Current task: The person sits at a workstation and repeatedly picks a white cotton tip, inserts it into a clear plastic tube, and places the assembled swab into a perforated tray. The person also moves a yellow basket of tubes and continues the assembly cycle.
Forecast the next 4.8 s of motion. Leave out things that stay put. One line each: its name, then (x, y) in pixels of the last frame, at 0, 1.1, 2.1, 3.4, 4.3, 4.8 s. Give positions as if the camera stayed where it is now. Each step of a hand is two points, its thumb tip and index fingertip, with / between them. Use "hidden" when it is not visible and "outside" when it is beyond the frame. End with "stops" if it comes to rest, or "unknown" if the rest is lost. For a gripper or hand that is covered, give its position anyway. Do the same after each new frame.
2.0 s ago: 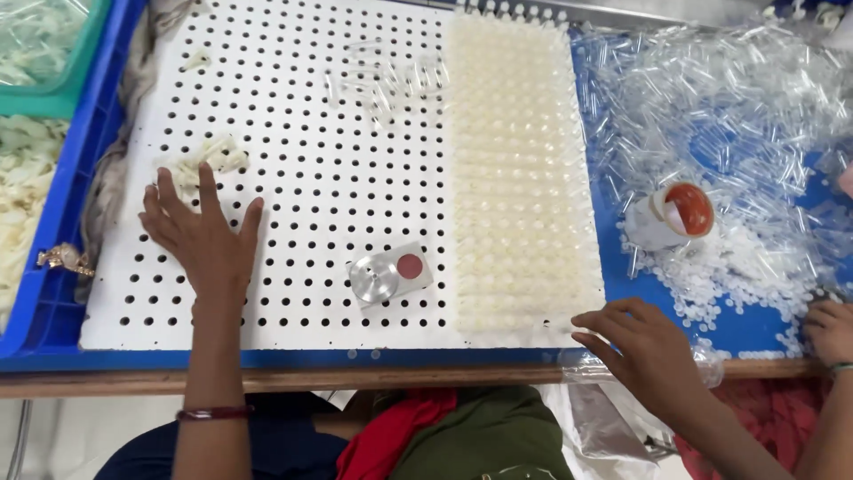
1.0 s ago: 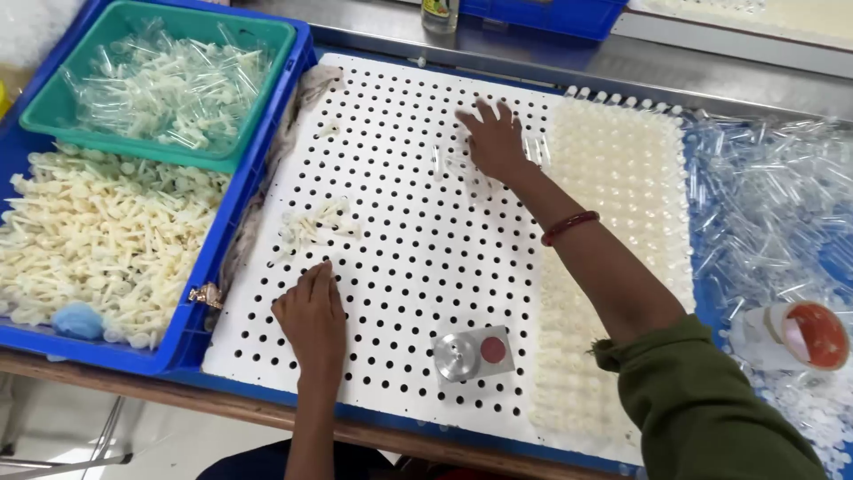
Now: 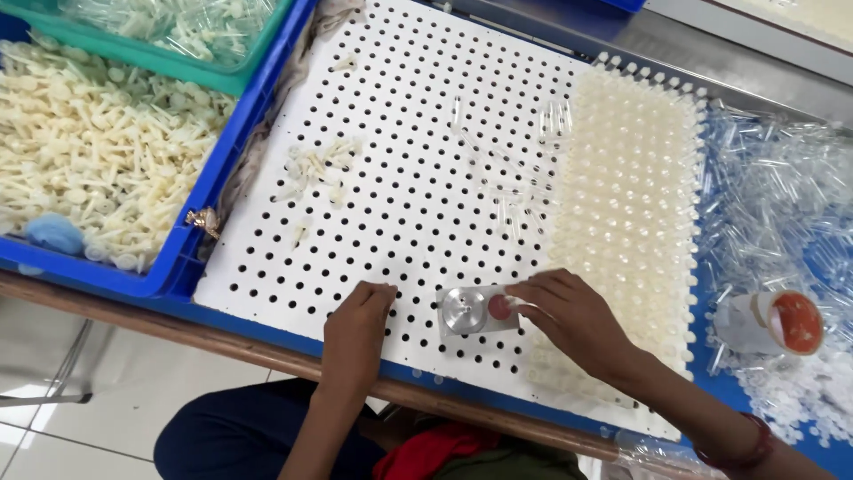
clear plastic tube: (514, 304) (652, 332) hidden hidden hidden hidden
clear plastic tube: hidden hidden (514, 221) (511, 326) (522, 315) (582, 313)
white cotton tip: (392, 289) (618, 328) hidden hidden hidden hidden
white cotton tip: hidden hidden (343, 288) hidden (498, 322) (545, 317)
left hand: (385, 310)/(394, 294) (416, 280)/(398, 245) (361, 279)/(350, 266) (525, 374)/(533, 362) (496, 329)/(502, 315) (390, 195)/(366, 157)
right hand: (524, 316)/(512, 292) (656, 344)/(662, 330) (516, 235)/(514, 219) (532, 340)/(523, 319) (547, 312)/(530, 300) (615, 299)/(594, 301)

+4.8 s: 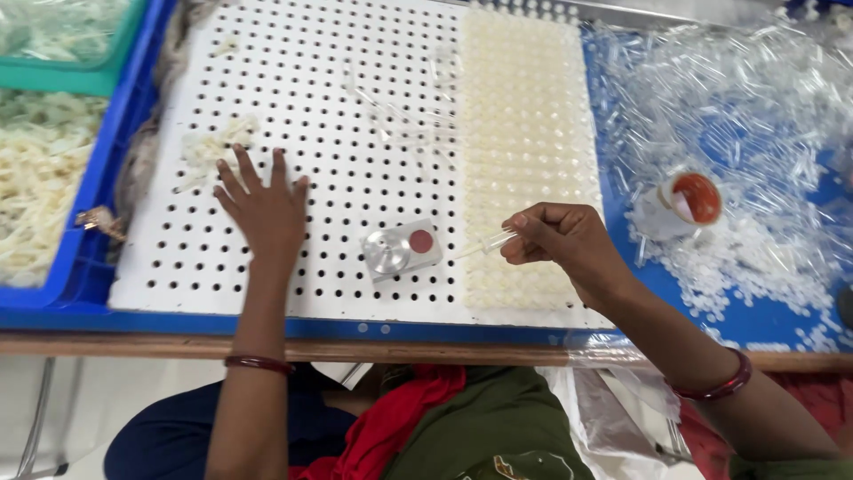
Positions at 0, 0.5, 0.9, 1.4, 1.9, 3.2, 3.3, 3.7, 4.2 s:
clear plastic tube: (498, 243) (595, 302) hidden hidden hidden hidden hidden hidden hidden
clear plastic tube: hidden hidden hidden (459, 222) (436, 246) (602, 304) (592, 299) hidden hidden
white cotton tip: hidden (289, 182) (297, 205) (335, 263) (385, 275) (591, 303) (581, 298) hidden hidden
left hand: (304, 181)/(270, 148) (287, 202)/(280, 156) (296, 207)/(292, 198) (333, 271)/(331, 264) (382, 287)/(380, 272) (382, 432)/(359, 397) (382, 442)/(366, 421) (377, 447)/(388, 427) (417, 413)/(404, 413)
right hand: (521, 220)/(508, 230) (594, 313)/(595, 296) (444, 203)/(444, 199) (456, 231)/(446, 217) (436, 258)/(422, 246) (603, 319)/(599, 299) (595, 303)/(593, 286) (613, 268)/(611, 256) (475, 191)/(471, 176)

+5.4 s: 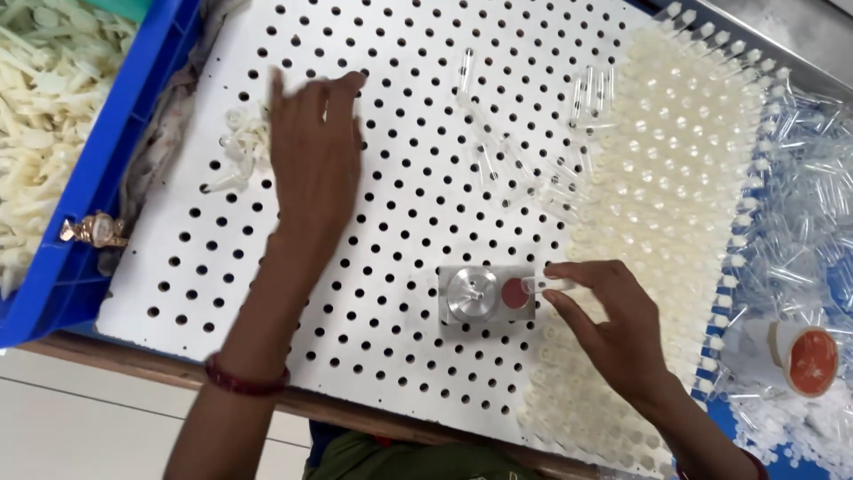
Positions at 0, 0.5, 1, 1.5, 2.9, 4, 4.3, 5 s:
clear plastic tube: (546, 285) (583, 312) (552, 357) (614, 308) (667, 83) outside outside outside
white cotton tip: hidden (484, 333) (523, 352) (566, 290) (616, 91) outside outside outside
left hand: (343, 126)/(354, 93) (488, 348)/(488, 323) (512, 360)/(523, 332) (317, 409)/(281, 392) (401, 398)/(391, 361) (291, 160)/(289, 124) (295, 152)/(295, 123) (321, 164)/(300, 128)
right hand: (549, 297)/(554, 271) (574, 324)/(574, 297) (556, 348)/(549, 323) (626, 302)/(626, 279) (663, 98)/(673, 81) outside outside outside

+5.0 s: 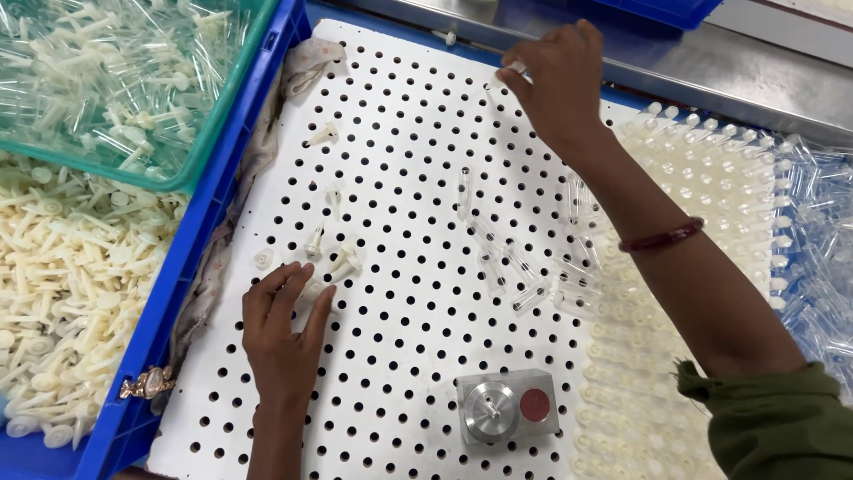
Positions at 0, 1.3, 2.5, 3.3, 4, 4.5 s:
clear plastic tube: (507, 76) hidden (523, 59) stops
clear plastic tube: hidden (556, 433) (569, 64) (542, 63) stops
clear plastic tube: hidden hidden hidden (555, 235) (571, 402) (556, 410)
white cotton tip: (315, 287) (445, 409) (541, 75) hidden hidden hidden
white cotton tip: hidden hidden hidden (412, 284) (483, 402) (514, 390)
left hand: (329, 295)/(308, 269) (437, 434)/(445, 417) (390, 280)/(371, 239) (402, 319)/(412, 293) (472, 422)/(479, 404) (510, 401)/(510, 372)
right hand: (502, 74)/(510, 63) (555, 393)/(542, 362) (554, 76)/(558, 62) (527, 235)/(534, 228) (566, 388)/(555, 363) (578, 392)/(564, 363)

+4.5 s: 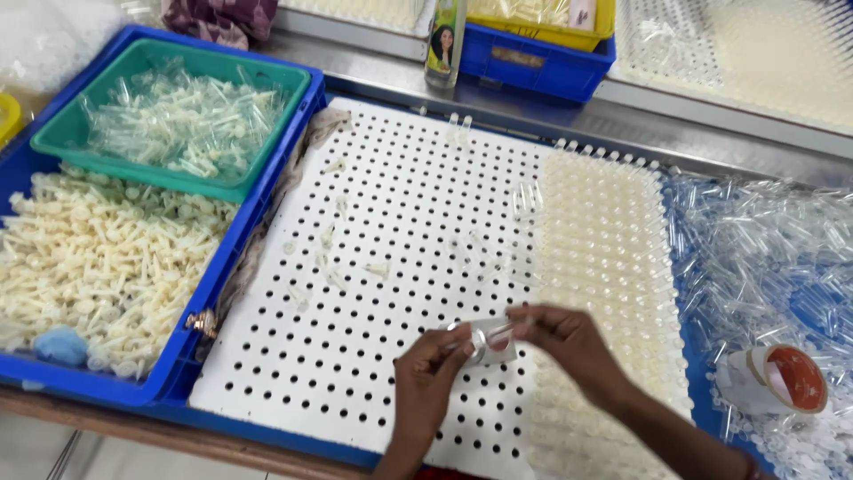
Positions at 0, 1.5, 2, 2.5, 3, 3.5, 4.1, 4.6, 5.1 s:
clear plastic tube: (496, 332) (473, 129) stops
clear plastic tube: hidden hidden (495, 291) (499, 320) (463, 337) (459, 334) (518, 276) (491, 130) (486, 133)
white cotton tip: hidden (393, 291) (411, 306) (431, 323) (454, 342) (443, 345) (493, 292) hidden hidden
bunch of white cotton tips: (327, 249) (327, 249) (327, 249) (327, 249) (327, 249) (327, 249) (327, 249) (327, 249) (333, 220)
left hand: (468, 350)/(468, 331) (391, 308)/(391, 299) (393, 365)/(403, 343) (414, 377)/(422, 358) (450, 352)/(451, 332) (436, 348)/(441, 334) (366, 255)/(324, 218) (360, 243)/(321, 214) (312, 256)/(312, 220)
right hand: (517, 334)/(507, 321) (481, 270)/(472, 257) (503, 307)/(501, 298) (496, 330)/(490, 311) (487, 344)/(476, 337) (467, 339)/(461, 324) (528, 284)/(520, 275) (486, 143)/(490, 135) (318, 184)/(311, 161)

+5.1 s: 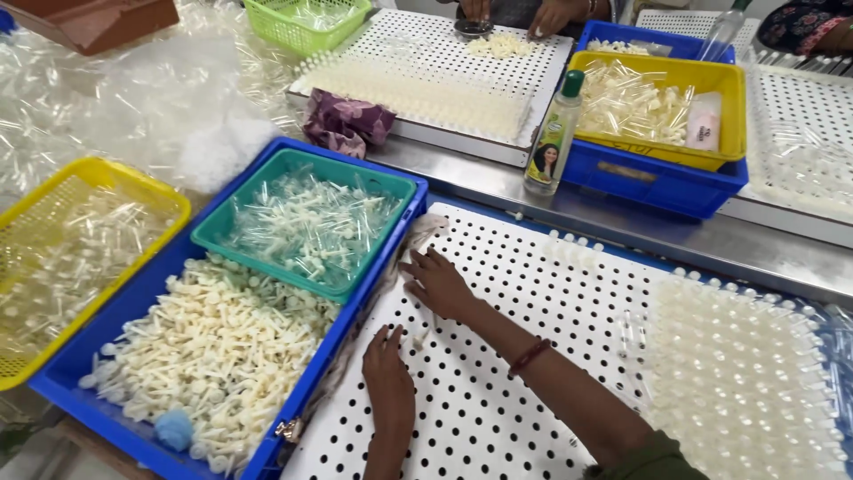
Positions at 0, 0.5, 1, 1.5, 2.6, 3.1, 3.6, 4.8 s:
clear plastic tube: hidden hidden hidden hidden outside outside (638, 293) (591, 268)
bunch of white cotton tips: (417, 333) (416, 351) (431, 391) (453, 451) stops
left hand: (395, 365)/(397, 329) (420, 351)/(419, 325) (456, 401)/(440, 372) (448, 420)/(443, 407) outside outside (536, 420)/(519, 379) outside
right hand: (407, 285)/(403, 262) (425, 335)/(406, 321) (463, 410)/(444, 377) (538, 388)/(539, 371) outside outside (613, 281)/(621, 269) outside

